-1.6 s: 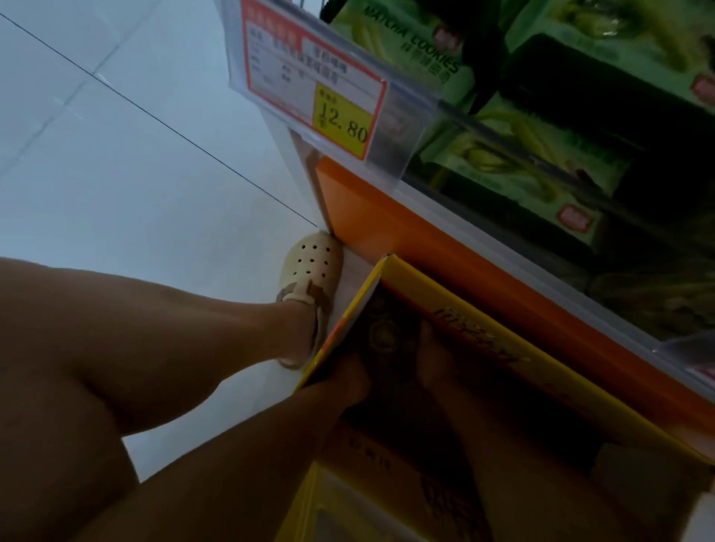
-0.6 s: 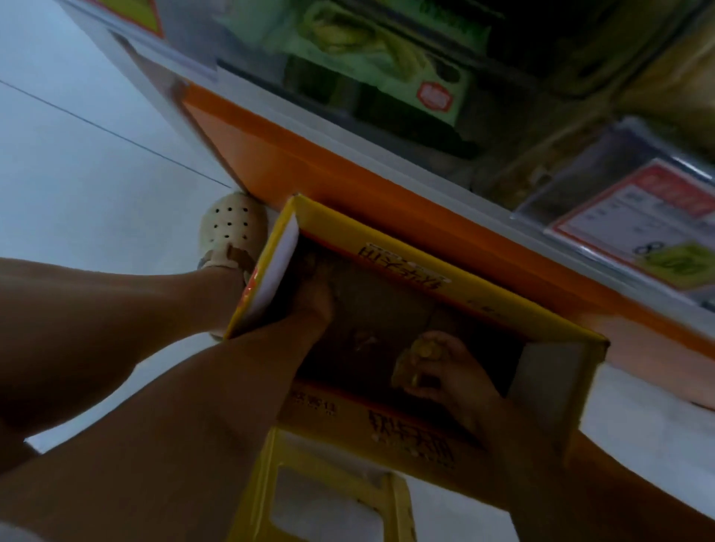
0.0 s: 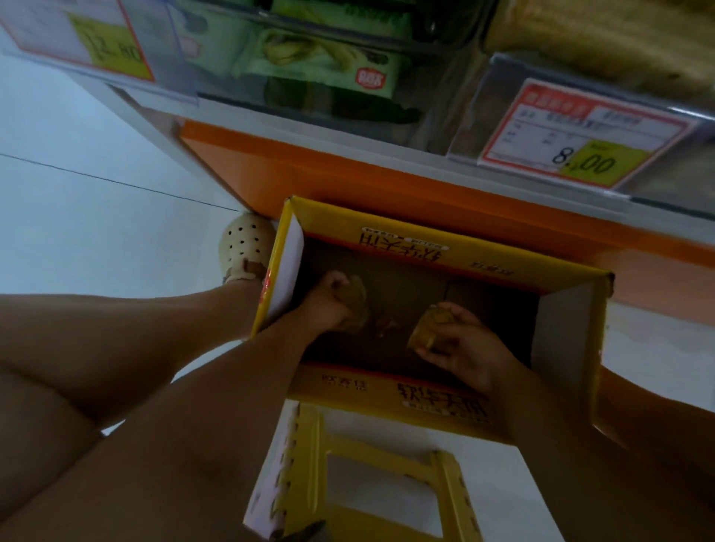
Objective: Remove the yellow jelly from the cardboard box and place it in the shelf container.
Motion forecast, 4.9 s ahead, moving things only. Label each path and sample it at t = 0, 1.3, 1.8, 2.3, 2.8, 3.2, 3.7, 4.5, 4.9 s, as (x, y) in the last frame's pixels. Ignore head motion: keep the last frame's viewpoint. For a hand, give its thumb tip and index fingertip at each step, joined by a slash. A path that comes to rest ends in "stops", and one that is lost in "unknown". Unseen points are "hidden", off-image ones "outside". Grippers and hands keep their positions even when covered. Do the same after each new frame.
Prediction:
yellow jelly cup: (438, 318) (618, 366) (643, 361) (610, 391) hidden hidden hidden hidden hidden
yellow jelly cup: (423, 338) (582, 418) (613, 439) (628, 464) hidden hidden hidden hidden hidden
yellow jelly cup: (353, 293) (517, 337) (544, 345) (552, 336) hidden hidden hidden hidden hidden
yellow jelly cup: (353, 317) (501, 383) (528, 407) (511, 403) hidden hidden hidden hidden hidden
left hand: (352, 313)/(354, 284) (533, 335)/(536, 305) (558, 379)/(584, 325) (575, 391)/(588, 306) unknown
right hand: (430, 329)/(431, 306) (636, 374)/(572, 347) (638, 390)/(633, 351) (673, 401)/(655, 348) unknown

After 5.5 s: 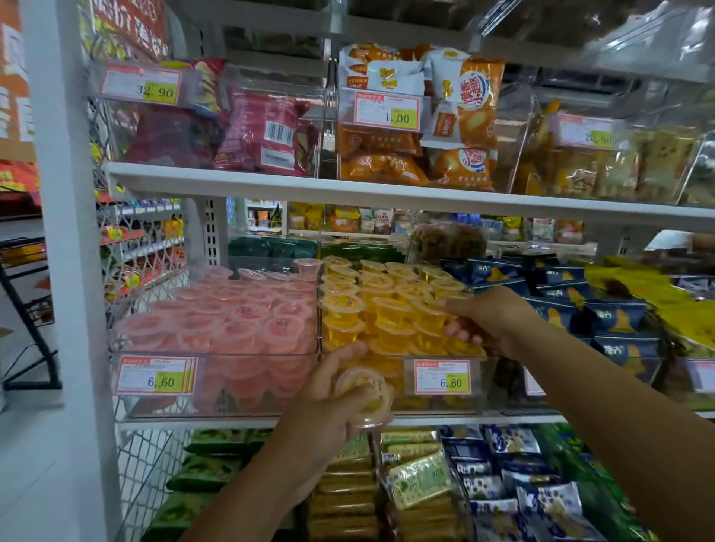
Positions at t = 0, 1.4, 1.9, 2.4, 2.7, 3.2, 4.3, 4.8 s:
pink jelly cup: hidden hidden outside outside outside outside (291, 261) (308, 267)
left hand: (381, 385)/(374, 346) outside/(389, 526) outside outside outside outside (210, 315)/(226, 324) (234, 296)/(251, 284)
right hand: (434, 304)/(443, 325) (460, 487)/(456, 536) outside outside outside outside (285, 267)/(286, 264) (287, 243)/(289, 248)

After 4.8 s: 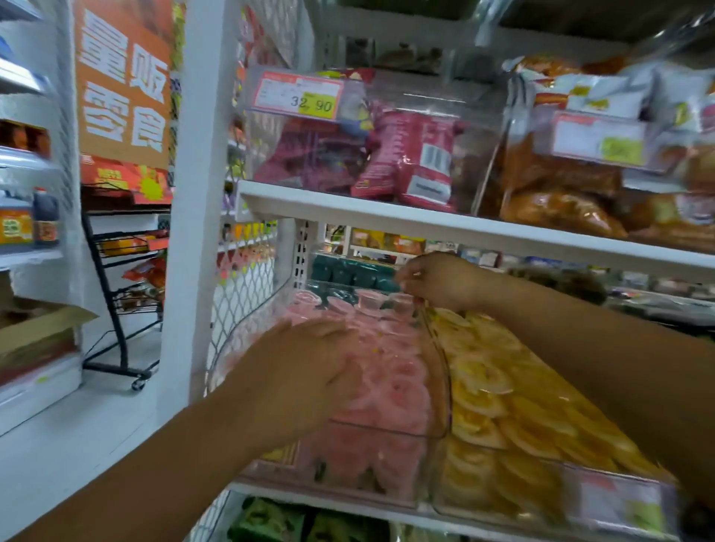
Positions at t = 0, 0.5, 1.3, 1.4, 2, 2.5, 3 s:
left hand: (365, 356)/(370, 333) (525, 410)/(533, 345) (578, 424)/(551, 332) (596, 427)/(554, 331) (584, 426)/(543, 358) (588, 433)/(556, 354) (569, 373)/(558, 348)
right hand: (402, 282)/(400, 286) (604, 403)/(567, 352) (557, 405)/(529, 358) (556, 400)/(527, 360) (623, 458)/(585, 378) (668, 377)/(626, 341) (654, 388)/(613, 356)

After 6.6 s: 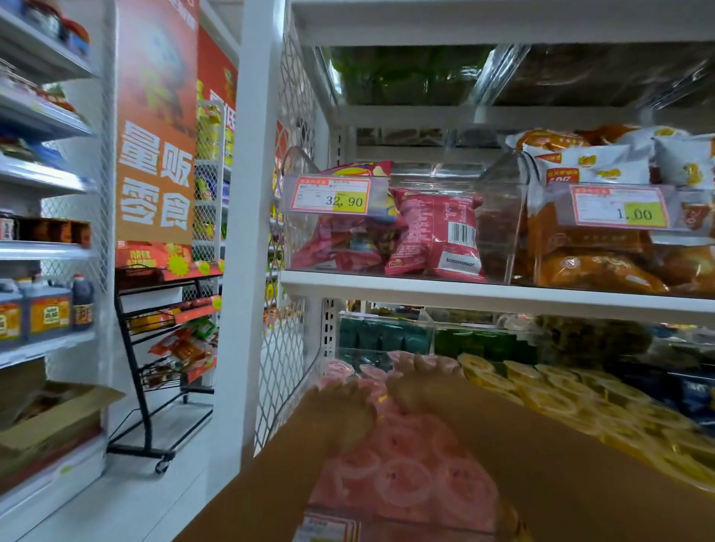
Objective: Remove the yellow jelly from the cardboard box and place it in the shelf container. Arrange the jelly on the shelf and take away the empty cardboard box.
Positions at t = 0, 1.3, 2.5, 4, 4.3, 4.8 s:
left hand: (373, 399)/(375, 379) (553, 382)/(535, 358) (623, 417)/(593, 391) outside unknown
right hand: (388, 381)/(393, 361) (599, 382)/(585, 368) (635, 421)/(597, 388) outside outside unknown

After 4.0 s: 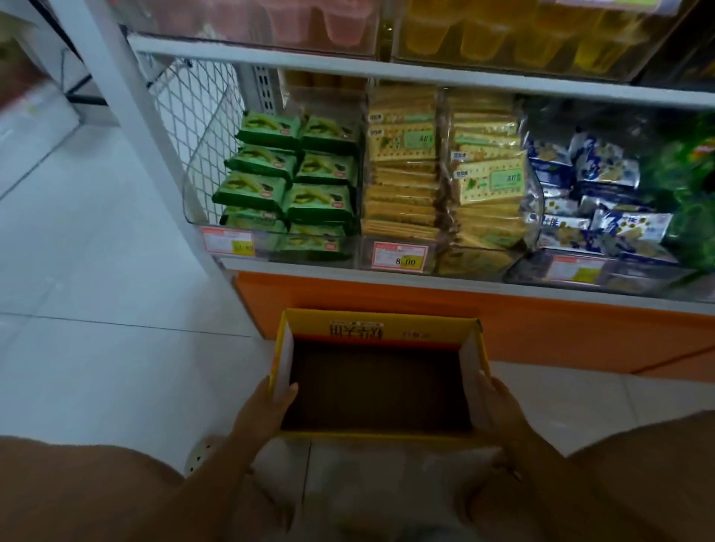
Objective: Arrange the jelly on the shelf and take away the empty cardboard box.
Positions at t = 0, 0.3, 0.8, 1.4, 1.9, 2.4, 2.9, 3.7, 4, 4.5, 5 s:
yellow cardboard box: (380, 378) (343, 377) (220, 385) outside outside outside outside outside outside outside outside
left hand: (300, 381)/(283, 380) (260, 392)/(240, 376) (90, 419)/(62, 405) outside outside outside unknown
right hand: (485, 367)/(484, 367) (427, 376)/(453, 358) (317, 383)/(358, 339) (94, 344)/(144, 291) (36, 275)/(73, 239) outside outside outside outside outside outside

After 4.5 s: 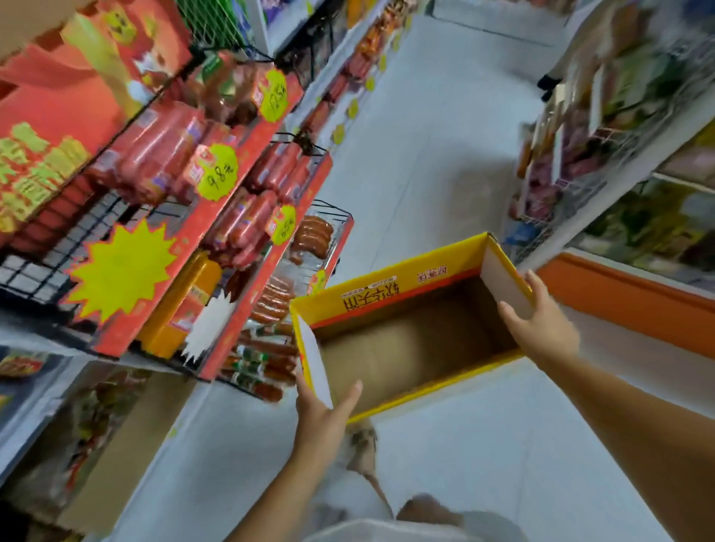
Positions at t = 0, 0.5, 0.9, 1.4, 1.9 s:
yellow cardboard box: (413, 326) (456, 170) (439, 116) (381, 142) (344, 182)
left hand: (357, 380)/(300, 359) (419, 196)/(372, 197) (413, 141)/(373, 153) (371, 161)/(344, 169) (340, 200)/(326, 213)
right hand: (500, 301)/(527, 269) (513, 144)/(532, 133) (482, 90)/(494, 77) (409, 120)/(417, 112) (363, 161)/(365, 156)

